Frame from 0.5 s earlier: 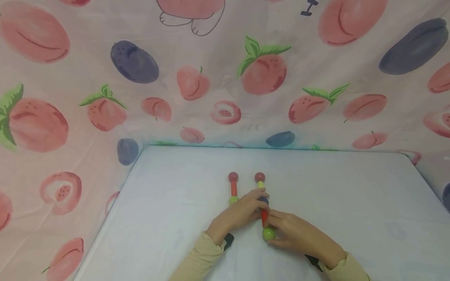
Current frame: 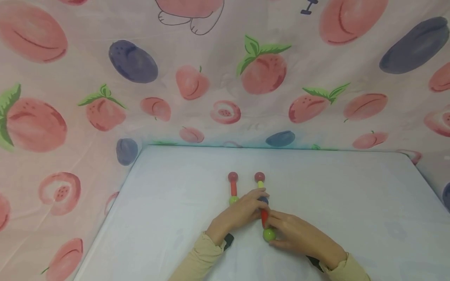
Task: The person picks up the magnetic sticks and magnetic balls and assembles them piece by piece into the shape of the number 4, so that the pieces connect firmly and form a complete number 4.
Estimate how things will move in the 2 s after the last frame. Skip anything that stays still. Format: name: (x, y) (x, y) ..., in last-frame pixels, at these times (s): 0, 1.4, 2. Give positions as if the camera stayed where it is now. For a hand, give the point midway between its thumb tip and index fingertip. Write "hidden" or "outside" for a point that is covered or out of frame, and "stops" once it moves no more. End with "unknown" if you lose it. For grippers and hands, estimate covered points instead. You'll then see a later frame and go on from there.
right hand: (268, 235) (268, 234) (270, 225)

